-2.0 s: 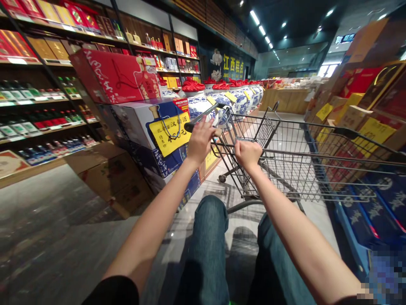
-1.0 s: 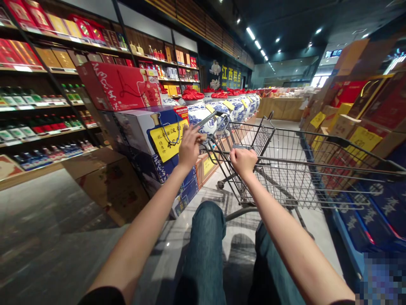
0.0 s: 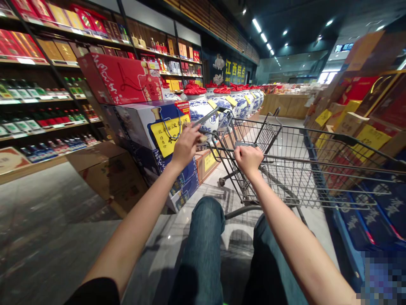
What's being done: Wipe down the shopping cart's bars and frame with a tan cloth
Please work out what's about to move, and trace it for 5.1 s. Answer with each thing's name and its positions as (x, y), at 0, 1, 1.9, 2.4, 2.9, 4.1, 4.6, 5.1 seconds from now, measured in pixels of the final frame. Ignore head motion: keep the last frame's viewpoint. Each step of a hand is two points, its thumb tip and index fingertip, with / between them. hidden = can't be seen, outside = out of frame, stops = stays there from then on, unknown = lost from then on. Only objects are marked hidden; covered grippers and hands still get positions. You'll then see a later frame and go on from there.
tan cloth: (201, 138) (218, 146) (201, 133) (204, 132) (190, 132) (224, 152) (222, 145) (217, 146)
left hand: (194, 140)/(202, 136) (210, 150)/(220, 148) (196, 136)/(204, 130) (205, 146)/(215, 139) (199, 147)/(208, 138) (226, 166)/(235, 166) (225, 161)/(235, 159) (220, 160)/(231, 157)

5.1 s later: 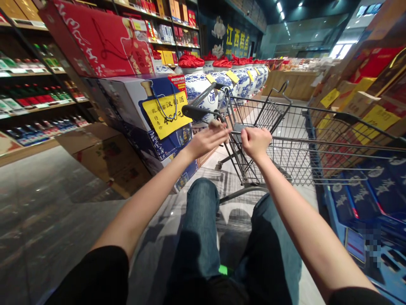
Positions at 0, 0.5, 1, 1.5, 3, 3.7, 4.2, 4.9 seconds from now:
tan cloth: (216, 125) (215, 122) (215, 119) (219, 120) (228, 129) (224, 119) (226, 122) (230, 134)
left hand: (219, 141)/(231, 138) (210, 132)/(224, 127) (207, 129)/(222, 121) (211, 128)/(224, 119) (234, 140)/(242, 137) (229, 132)/(240, 127) (231, 137)/(241, 133) (233, 147)/(241, 146)
right hand: (242, 130)/(244, 140) (242, 132)/(244, 141) (242, 133)/(245, 141) (242, 133)/(245, 142) (247, 137)/(247, 142) (248, 138)/(246, 141) (248, 138)/(245, 140) (245, 135)/(244, 138)

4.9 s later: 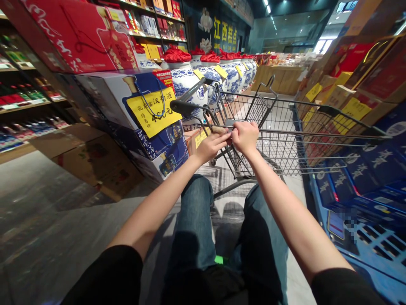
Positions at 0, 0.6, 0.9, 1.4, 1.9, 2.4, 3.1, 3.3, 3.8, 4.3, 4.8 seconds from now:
tan cloth: (219, 130) (224, 138) (217, 122) (223, 126) (219, 130) (222, 140) (236, 125) (243, 130) (244, 134) (236, 129) (236, 136)
left hand: (222, 143)/(231, 142) (224, 149)/(230, 150) (219, 138)/(229, 136) (226, 143)/(233, 131) (223, 150)/(234, 137) (227, 123)/(228, 118) (243, 114)/(241, 109) (249, 114)/(244, 106) (248, 113)/(246, 109) (240, 113)/(238, 110) (243, 114)/(242, 110)
right hand: (234, 131)/(233, 134) (233, 128)/(232, 133) (234, 128)/(234, 133) (226, 148)/(227, 130) (222, 144)/(218, 140) (224, 146)/(221, 149) (237, 132)/(233, 127) (242, 137)/(239, 130) (243, 140)/(240, 135) (234, 136)/(232, 134) (236, 136)/(232, 135)

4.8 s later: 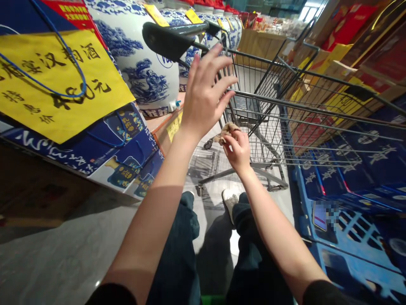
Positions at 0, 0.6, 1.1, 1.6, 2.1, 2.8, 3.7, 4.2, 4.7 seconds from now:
tan cloth: (226, 133) (222, 135) (223, 134) (223, 135) (225, 137) (219, 131) (241, 140) (242, 148) (250, 156)
left hand: (243, 100)/(241, 90) (213, 110)/(218, 118) (206, 111)/(215, 114) (202, 109)/(216, 118) (198, 109)/(209, 110) (207, 112)/(210, 114) (205, 111)/(208, 114) (207, 111)/(209, 114) (209, 117)/(209, 115)
right hand: (225, 134)/(220, 131) (224, 140)/(220, 136) (225, 140)/(220, 136) (223, 139)/(219, 137) (224, 143)/(221, 140) (220, 142)/(215, 141) (243, 144)/(242, 148) (244, 152)/(242, 155) (250, 163)/(248, 159)

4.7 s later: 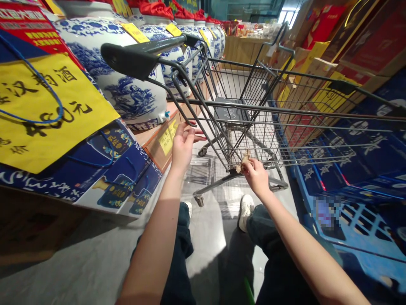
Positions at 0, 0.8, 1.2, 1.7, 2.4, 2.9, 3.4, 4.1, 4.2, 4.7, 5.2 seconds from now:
tan cloth: (244, 161) (244, 168) (234, 167) (235, 172) (232, 162) (231, 161) (234, 162) (235, 169) (235, 170) (232, 164) (230, 161)
left hand: (195, 128)/(196, 126) (212, 155)/(216, 150) stops
right hand: (246, 168)/(242, 165) (242, 171)/(245, 170) (232, 168)/(235, 169) (233, 169)/(236, 169) (233, 164)/(236, 163) (233, 163)/(236, 161) (238, 166)/(241, 164) (238, 168)/(241, 168) (238, 170)/(241, 170) (236, 166)/(239, 163) (233, 163)/(237, 160)

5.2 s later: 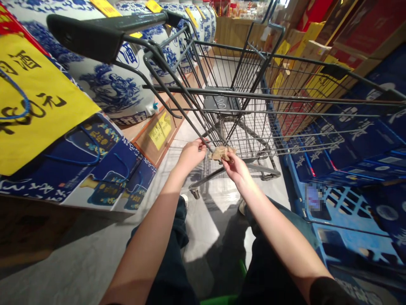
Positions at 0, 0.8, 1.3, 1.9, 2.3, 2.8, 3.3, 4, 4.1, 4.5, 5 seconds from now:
tan cloth: (222, 153) (221, 157) (221, 150) (214, 145) (217, 149) (210, 142) (188, 133) (195, 134) (194, 134) (201, 138) (198, 136)
left hand: (203, 148)/(208, 143) (205, 149)/(209, 143) (212, 148)/(209, 144) (219, 149)/(215, 146) (218, 154)/(213, 142) (205, 144)/(203, 131) (189, 135)/(179, 120) (196, 133)/(196, 129) (198, 131)/(188, 125) (203, 138)/(201, 137) (198, 135)/(194, 133)
right hand: (225, 155)/(228, 152) (224, 156)/(227, 153) (222, 151)/(225, 149) (221, 144)/(219, 147) (230, 147)/(230, 138) (231, 148)/(229, 140) (231, 148)/(229, 140) (233, 148)/(232, 143) stops

